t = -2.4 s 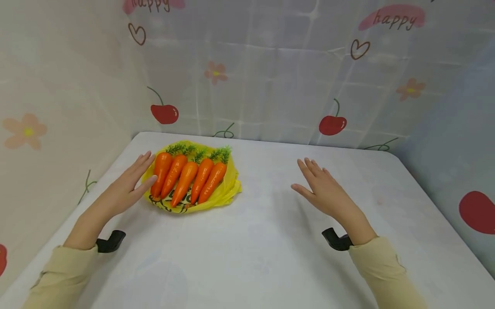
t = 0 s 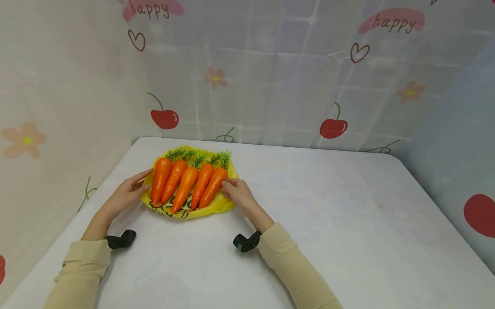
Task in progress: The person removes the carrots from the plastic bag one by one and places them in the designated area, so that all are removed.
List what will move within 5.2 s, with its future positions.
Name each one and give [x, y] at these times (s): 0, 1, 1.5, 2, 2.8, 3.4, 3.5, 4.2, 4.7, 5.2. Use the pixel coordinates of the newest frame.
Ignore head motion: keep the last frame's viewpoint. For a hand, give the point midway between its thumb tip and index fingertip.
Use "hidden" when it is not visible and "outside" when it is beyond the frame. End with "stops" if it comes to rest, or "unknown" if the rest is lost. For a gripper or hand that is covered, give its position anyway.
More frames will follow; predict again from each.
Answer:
orange carrot with green top: [214, 185] [212, 183] [212, 183] [212, 182] [214, 180] [218, 175] [219, 174] [237, 171] [253, 166] [260, 169]
right hand: [225, 181] [218, 181] [218, 180] [218, 178] [221, 174] [224, 168] [224, 167] [245, 167] [258, 162] [266, 165]

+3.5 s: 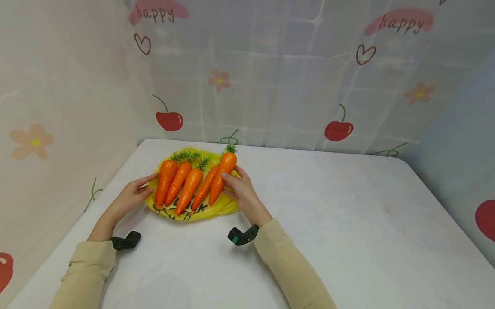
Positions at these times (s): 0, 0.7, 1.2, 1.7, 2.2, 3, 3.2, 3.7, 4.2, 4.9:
orange carrot with green top: [223, 176] [241, 173] [257, 168] [264, 172] [267, 176] [267, 180] stops
right hand: [228, 169] [249, 169] [262, 164] [270, 167] [273, 171] [271, 171] [270, 172] [270, 173] [269, 173] [277, 166]

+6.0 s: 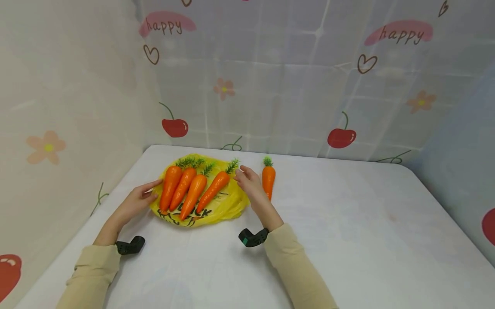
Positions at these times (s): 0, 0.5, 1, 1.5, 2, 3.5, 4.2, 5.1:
orange carrot with green top: [214, 190] [214, 190] [214, 190] [210, 188] [210, 186] [209, 183] [207, 177] [216, 171]
right hand: [241, 168] [231, 182] [223, 183] [220, 185] [215, 181] [215, 179] [214, 172] [224, 166]

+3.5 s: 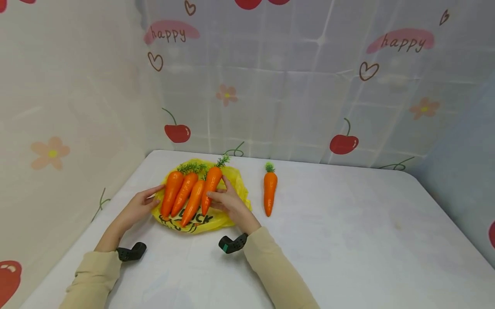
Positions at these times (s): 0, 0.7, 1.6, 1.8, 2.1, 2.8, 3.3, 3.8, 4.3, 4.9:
orange carrot with green top: [210, 188] [209, 182] [218, 176] [223, 174] [234, 172] [253, 167] [269, 169] [284, 177] [287, 187] [285, 192]
right hand: [217, 184] [216, 177] [225, 171] [231, 169] [241, 166] [260, 163] [277, 165] [290, 173] [292, 182] [290, 187]

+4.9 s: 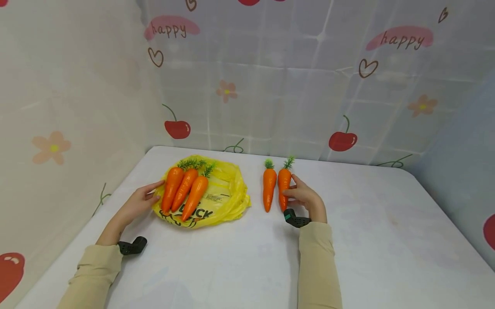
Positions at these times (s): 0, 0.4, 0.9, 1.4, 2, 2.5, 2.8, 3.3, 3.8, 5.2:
right hand: [289, 183] [287, 185] [287, 185] [290, 184] [288, 184] [286, 184] [288, 184] [291, 182] [290, 173] [205, 177]

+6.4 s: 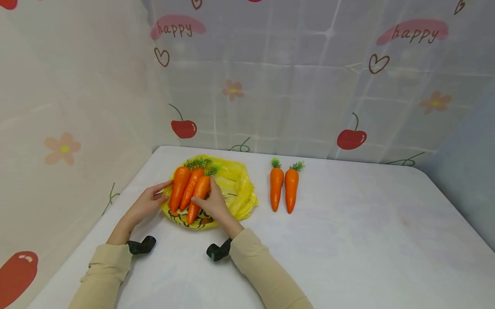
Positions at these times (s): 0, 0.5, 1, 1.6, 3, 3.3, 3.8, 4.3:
orange carrot with green top: [199, 197] [197, 200] [198, 198] [198, 198] [200, 192] [206, 187] [222, 174] [231, 167]
right hand: [205, 186] [202, 188] [204, 187] [205, 188] [208, 184] [214, 179] [231, 167] [240, 161]

